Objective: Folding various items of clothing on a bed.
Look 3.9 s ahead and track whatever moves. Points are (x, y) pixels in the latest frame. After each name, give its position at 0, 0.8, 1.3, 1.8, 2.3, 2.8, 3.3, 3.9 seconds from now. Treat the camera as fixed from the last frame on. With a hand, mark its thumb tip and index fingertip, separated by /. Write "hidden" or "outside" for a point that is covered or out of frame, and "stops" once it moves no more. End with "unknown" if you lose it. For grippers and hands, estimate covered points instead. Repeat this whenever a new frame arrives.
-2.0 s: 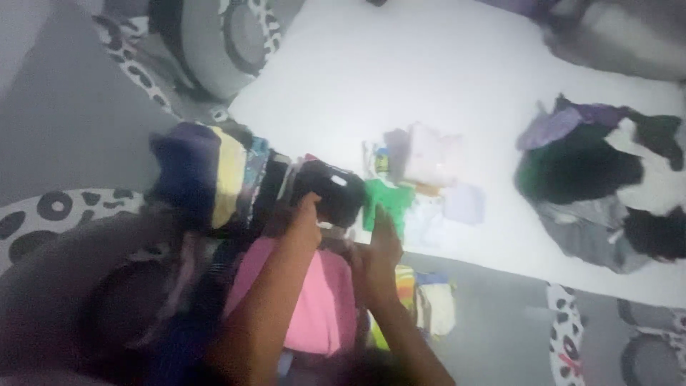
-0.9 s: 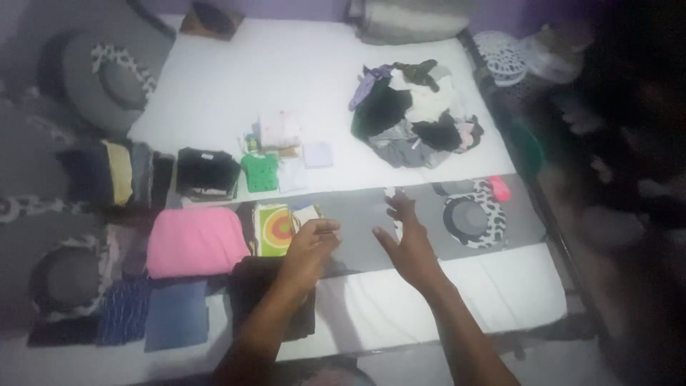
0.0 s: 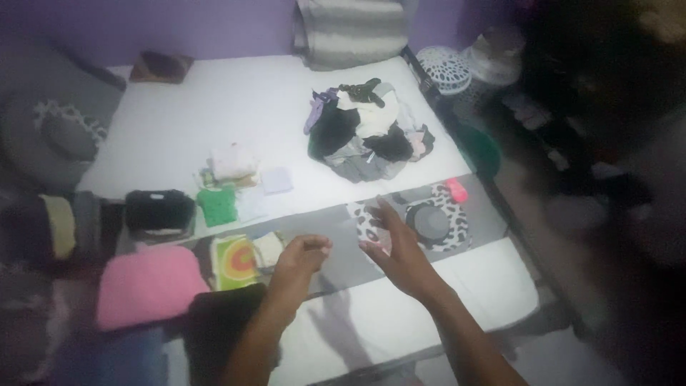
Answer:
small black shirt: (388, 145) (388, 145) (374, 154) (380, 152) (430, 221) (456, 204) (442, 211) (448, 220)
left hand: (325, 252)/(327, 243) (405, 180)/(405, 182) (387, 178)/(385, 174) (385, 183)/(386, 188) (411, 195)/(405, 192) (416, 189)/(408, 192) (390, 196)/(373, 204) (434, 169)/(434, 172)
right hand: (364, 245)/(381, 199) (413, 184)/(413, 160) (384, 169)/(383, 162) (406, 168)/(402, 173) (441, 198)/(442, 188) (489, 169)/(486, 164) (511, 158)/(512, 163) (462, 228)/(459, 204)

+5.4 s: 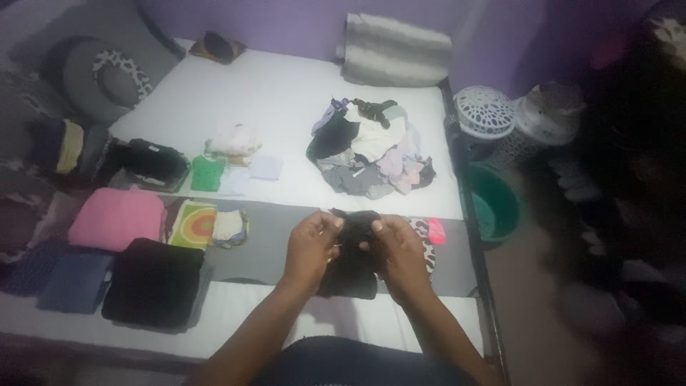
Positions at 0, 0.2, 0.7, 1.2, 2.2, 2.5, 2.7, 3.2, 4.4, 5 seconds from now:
small black shirt: (352, 254) (352, 249) (343, 267) (351, 267) (358, 249) (362, 261) (360, 239) (352, 247) (342, 263) (330, 270)
left hand: (337, 221)/(339, 230) (316, 216)/(324, 221) (316, 225)/(317, 227) (341, 255)/(339, 243) (334, 237)/(339, 228) (311, 247)/(310, 242) (290, 228)/(303, 225) (296, 206)/(323, 219) (332, 210)/(338, 228) (313, 198)/(310, 201)
right hand: (378, 224)/(373, 226) (393, 227)/(390, 226) (401, 228)/(391, 241) (384, 235)/(371, 234) (393, 238)/(391, 232) (423, 212)/(425, 227) (441, 208)/(439, 223) (424, 215)/(422, 223) (382, 229)/(360, 215) (375, 282)/(366, 269)

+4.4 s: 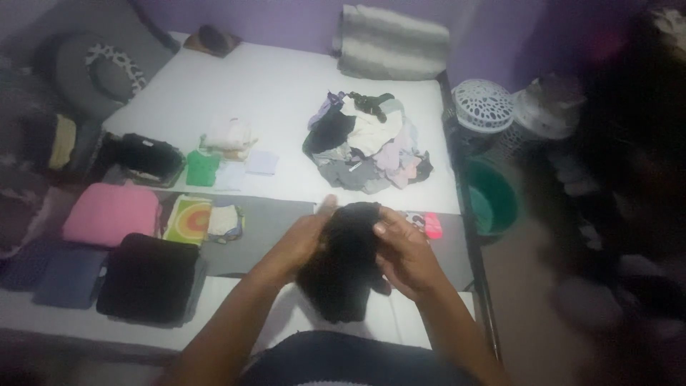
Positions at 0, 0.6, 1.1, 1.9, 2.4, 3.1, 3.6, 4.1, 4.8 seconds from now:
small black shirt: (343, 261) (331, 268) (329, 272) (349, 274) (351, 268) (351, 248) (345, 274) (347, 263) (356, 277)
left hand: (333, 207)/(339, 225) (314, 195)/(311, 198) (317, 249)/(312, 236) (342, 257)/(335, 255) (334, 253)/(338, 256) (278, 258)/(289, 240) (276, 271)/(276, 256) (283, 237)/(275, 226) (281, 234)/(278, 227)
right hand: (383, 227)/(362, 213) (376, 280)/(367, 266) (373, 256)/(371, 236) (397, 234)/(391, 232) (403, 236)/(397, 227) (427, 237)/(425, 217) (435, 234)/(422, 220) (420, 239)/(416, 223) (419, 272)/(414, 256)

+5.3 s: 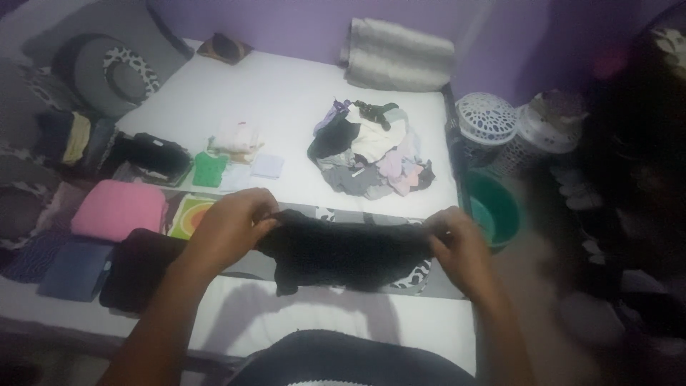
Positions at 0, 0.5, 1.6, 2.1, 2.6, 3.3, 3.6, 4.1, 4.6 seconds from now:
small black shirt: (348, 252) (353, 235) (349, 241) (355, 257) (398, 252) (338, 277) (327, 268) (333, 271) (333, 276)
left hand: (277, 222)/(275, 213) (282, 216)/(267, 208) (278, 219)/(275, 209) (284, 252)/(279, 251) (360, 288)/(360, 292) (271, 331)/(261, 332) (275, 265)/(271, 264) (305, 234)/(301, 232) (296, 230)/(294, 232)
right hand: (429, 241)/(428, 229) (450, 224)/(449, 219) (437, 219)/(435, 215) (430, 231)/(429, 227) (434, 187)/(437, 183) (299, 236)/(298, 225) (377, 243)/(384, 242) (377, 245)/(389, 250) (401, 238)/(398, 247)

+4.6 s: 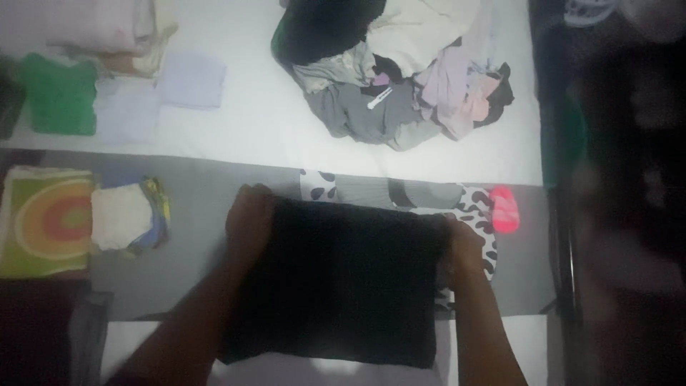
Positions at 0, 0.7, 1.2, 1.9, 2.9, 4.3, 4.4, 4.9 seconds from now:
small black shirt: (339, 283) (337, 282) (328, 280) (321, 267) (323, 266) hidden hidden (356, 238)
pink clothes peg: hidden hidden hidden hidden (461, 218) (607, 127) (617, 121) hidden
left hand: (269, 200)/(265, 202) (296, 206)/(296, 206) (334, 267)/(339, 230) (321, 248)/(331, 221) (366, 244)/(364, 227) (633, 148)/(627, 135) (649, 147)/(653, 128) (529, 194)/(531, 190)
right hand: (450, 216)/(441, 224) (446, 244)/(439, 229) (412, 290)/(406, 287) (348, 303)/(351, 299) (469, 230)/(464, 234) (600, 165)/(607, 164) (634, 156)/(622, 158) (526, 201)/(522, 195)

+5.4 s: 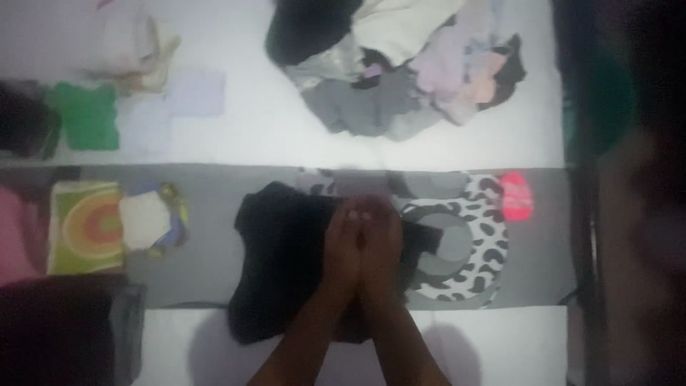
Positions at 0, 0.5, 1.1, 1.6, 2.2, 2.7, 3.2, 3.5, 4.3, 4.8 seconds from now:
small black shirt: (316, 266) (321, 271) (314, 275) (299, 253) (307, 242) (307, 261) (305, 248) stops
left hand: (354, 215)/(366, 206) (297, 273)/(290, 261) (250, 297)/(250, 294) (193, 212)/(191, 206) (223, 279)/(219, 278) (230, 296)/(225, 289) (288, 204)/(268, 168) (271, 195)/(261, 182) (291, 237)/(287, 215) (315, 241)/(308, 213)
right hand: (373, 213)/(374, 200) (372, 279)/(400, 267) (375, 312)/(379, 299) (463, 255)/(464, 232) (426, 292)/(425, 287) (418, 305)/(432, 290) (366, 196)/(396, 166) (382, 187)/(388, 177) (312, 241)/(316, 203) (328, 230)/(350, 195)

